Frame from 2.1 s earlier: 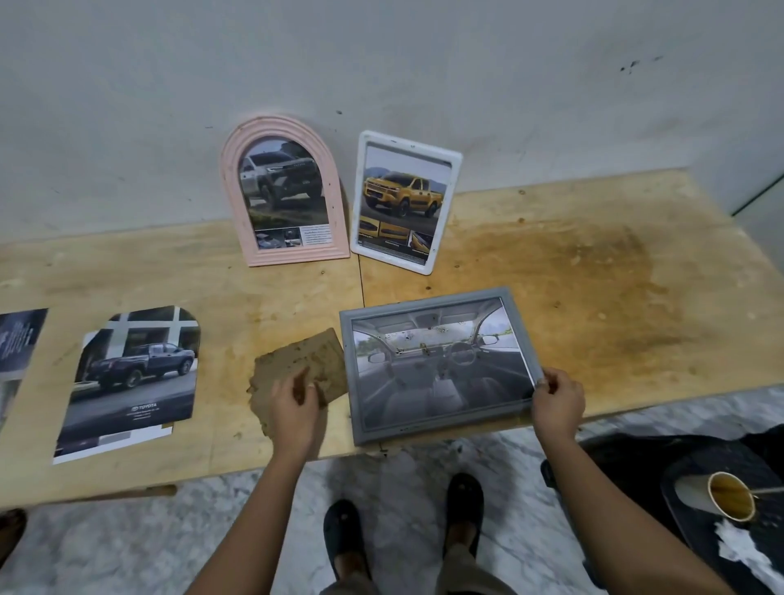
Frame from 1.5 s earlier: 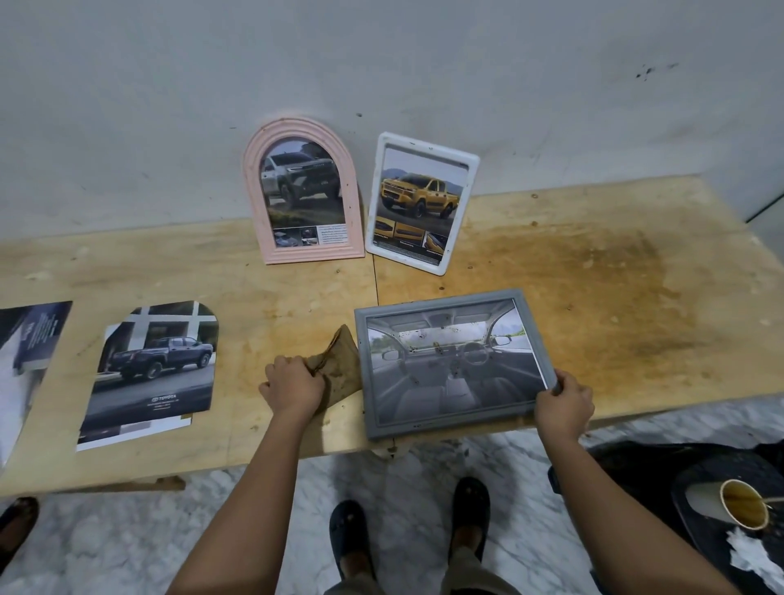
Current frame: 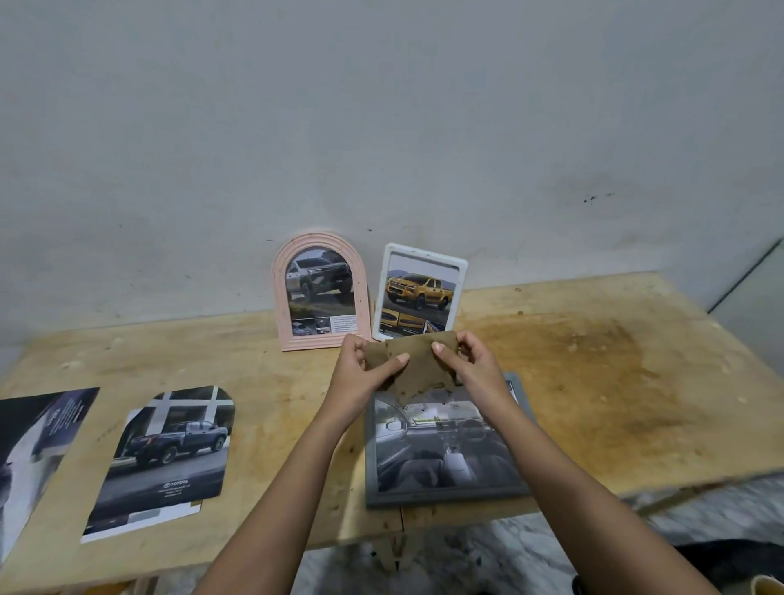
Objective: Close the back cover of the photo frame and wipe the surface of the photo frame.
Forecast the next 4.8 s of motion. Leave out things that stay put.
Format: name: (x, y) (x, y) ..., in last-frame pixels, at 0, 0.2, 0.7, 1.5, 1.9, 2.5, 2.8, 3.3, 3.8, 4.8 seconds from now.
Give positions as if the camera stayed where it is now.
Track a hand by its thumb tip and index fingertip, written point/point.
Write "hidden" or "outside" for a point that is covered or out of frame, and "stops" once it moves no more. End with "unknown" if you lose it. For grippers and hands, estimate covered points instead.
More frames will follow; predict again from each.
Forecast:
brown cloth: (412, 366) (417, 368) (439, 384) (523, 393) (504, 363) (421, 375) (376, 379) (357, 418) (357, 441) (382, 481)
left hand: (405, 357)/(378, 350) (413, 363)/(382, 340) (443, 399)/(457, 378) (416, 501)/(357, 441) (413, 497)/(362, 435) (411, 495)/(362, 438) (406, 498)/(360, 438) (406, 492)/(363, 450) (388, 492)/(361, 477) (371, 432)/(362, 417)
right hand: (434, 347)/(441, 352) (436, 348)/(457, 341) (460, 357)/(430, 373) (533, 362)/(521, 380) (510, 367)/(507, 366) (426, 378)/(419, 374) (381, 381)/(378, 380) (357, 428)/(346, 425) (359, 441)/(353, 433) (352, 506)/(352, 470)

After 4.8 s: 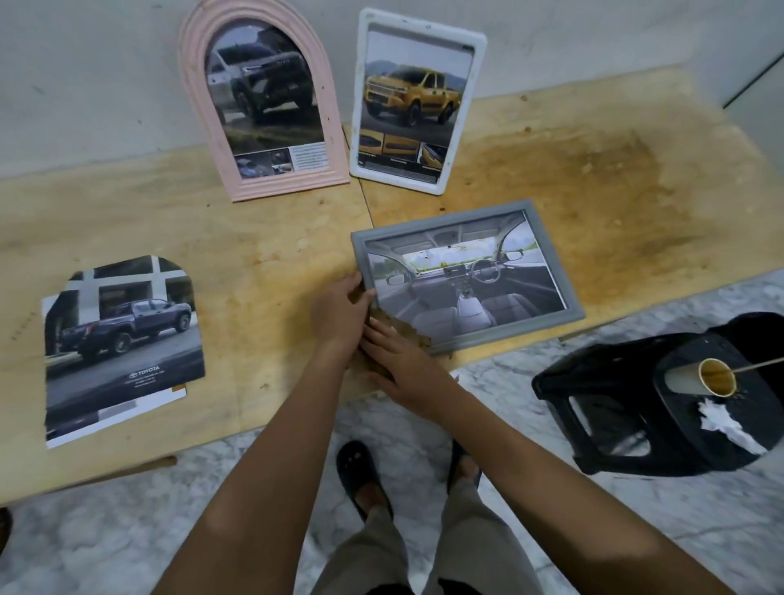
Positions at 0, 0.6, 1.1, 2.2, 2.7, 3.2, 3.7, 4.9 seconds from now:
brown cloth: (394, 336) (476, 334) (536, 309) (553, 270) (519, 201) (535, 199) (556, 238) (522, 246)
left hand: (371, 287)/(355, 272) (371, 290)/(357, 272) (371, 291)/(357, 272) (384, 306)/(359, 286) (388, 302)/(362, 281) (388, 304)/(360, 283) (409, 307)/(359, 282) (410, 311)/(363, 282)
right hand: (365, 365)/(358, 329) (471, 351)/(461, 334) (541, 326)/(538, 309) (559, 281)/(566, 261) (529, 207)/(522, 201) (554, 190)/(541, 186) (594, 231)/(578, 225) (505, 243)/(512, 223)

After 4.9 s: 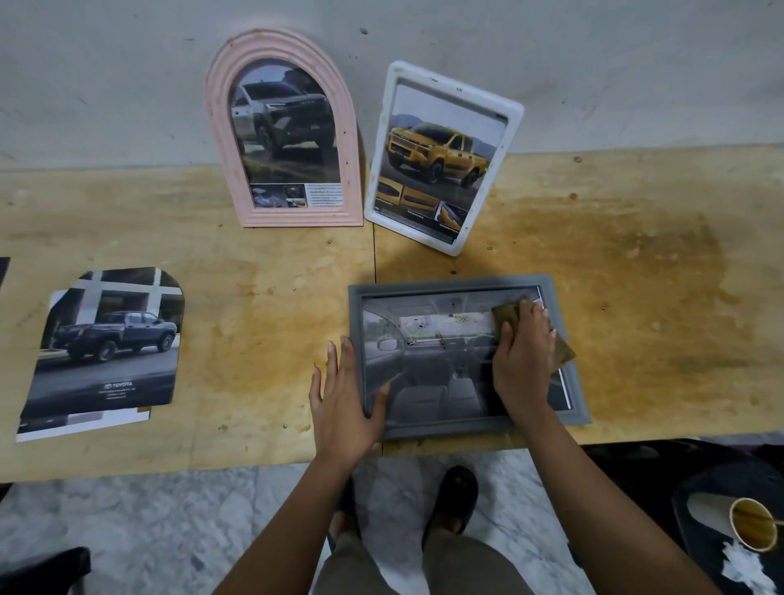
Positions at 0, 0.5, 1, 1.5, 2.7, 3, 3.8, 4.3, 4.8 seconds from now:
brown cloth: (530, 332) (511, 322) (484, 320) (467, 320) (407, 324) (400, 331) (441, 367) (486, 367) (525, 338)
right hand: (511, 325)/(525, 303) (490, 311)/(503, 296) (464, 313)/(471, 300) (447, 316)/(449, 301) (390, 328)/(379, 312) (396, 340)/(375, 334) (421, 402)/(417, 388) (475, 386)/(462, 371) (539, 338)/(525, 326)

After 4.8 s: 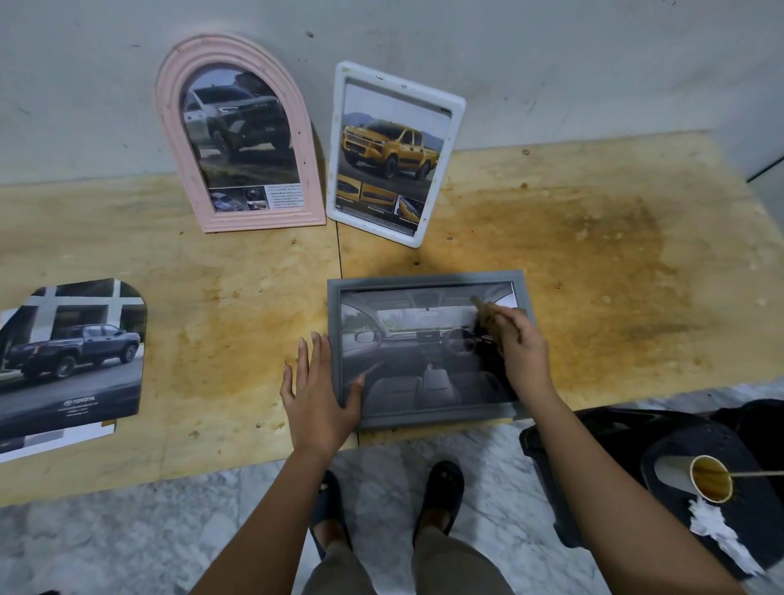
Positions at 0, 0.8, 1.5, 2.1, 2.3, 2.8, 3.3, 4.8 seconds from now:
brown cloth: (489, 319) (452, 309) (425, 322) (456, 306) (431, 310) (451, 351) (597, 328) hidden
grey rectangular photo frame: (432, 347) (432, 347) (432, 347) (432, 347) (432, 347) (432, 347) (432, 347) (127, 271)
left hand: (360, 375)/(322, 333) (360, 374)/(322, 332) (363, 374)/(324, 336) (364, 374)/(326, 335) (363, 375)/(325, 337) (365, 376)/(323, 334) (366, 375)/(326, 334) outside
right hand: (501, 318)/(488, 308) (444, 303)/(448, 288) (437, 329)/(425, 321) (443, 308)/(452, 295) (415, 320)/(418, 306) (451, 362)/(442, 354) (558, 345)/(566, 309) (228, 245)/(231, 229)

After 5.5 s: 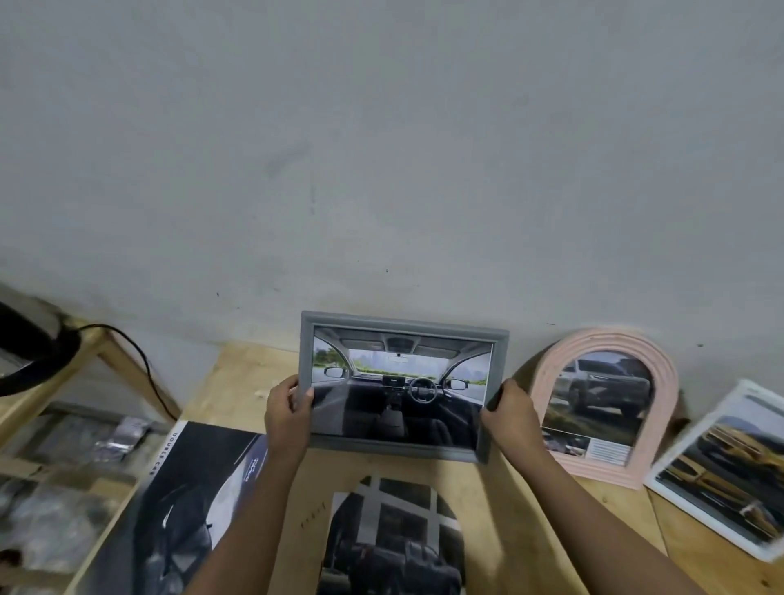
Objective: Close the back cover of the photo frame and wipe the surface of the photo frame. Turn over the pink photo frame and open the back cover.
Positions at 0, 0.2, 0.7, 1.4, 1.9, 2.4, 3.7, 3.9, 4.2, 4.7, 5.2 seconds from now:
grey rectangular photo frame: (399, 386) (406, 375) (410, 361) stops
pink arched photo frame: (600, 406) (600, 406) (600, 406) (600, 406) (596, 401) (592, 438) outside outside stops
left hand: (309, 389)/(303, 377) (317, 376)/(312, 367) (326, 356)/(318, 347) (394, 361)/(390, 350) (548, 356)/(538, 340) (548, 367)/(542, 366) (572, 546)/(567, 533) (555, 559)/(539, 523) outside outside outside
right hand: (484, 410)/(497, 400) (489, 398)/(501, 390) (493, 381)/(504, 380) (556, 413)/(557, 401) (678, 381)/(682, 366) (687, 439)/(684, 424) outside outside outside outside/(531, 588) outside

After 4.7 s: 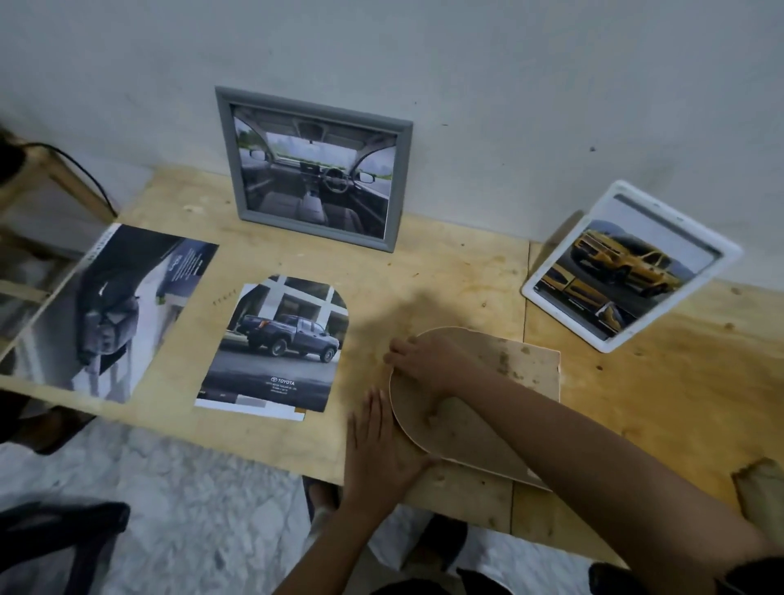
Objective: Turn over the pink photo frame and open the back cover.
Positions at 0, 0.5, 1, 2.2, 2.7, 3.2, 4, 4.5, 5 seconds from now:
pink arched photo frame: (478, 405) (478, 402) (477, 403) (475, 400) (475, 399) (476, 398) (477, 428) (462, 408) (462, 408)
brown arched back cover: (478, 405) (478, 402) (476, 403) (476, 400) (475, 399) (476, 395) (543, 369) (641, 446) (650, 492)
left hand: (437, 443)/(387, 403) (439, 446)/(387, 399) (434, 448)/(388, 398) (434, 450)/(386, 400) (433, 449)/(385, 400) (432, 451)/(394, 409) (443, 456)/(392, 399) (434, 445)/(384, 386) (405, 453)/(362, 397)
right hand: (423, 382)/(390, 352) (424, 375)/(384, 357) (426, 385)/(381, 357) (419, 370)/(372, 359) (425, 383)/(382, 359) (435, 395)/(384, 358) (563, 284)/(600, 273) (688, 563)/(668, 556) (610, 561)/(607, 544)

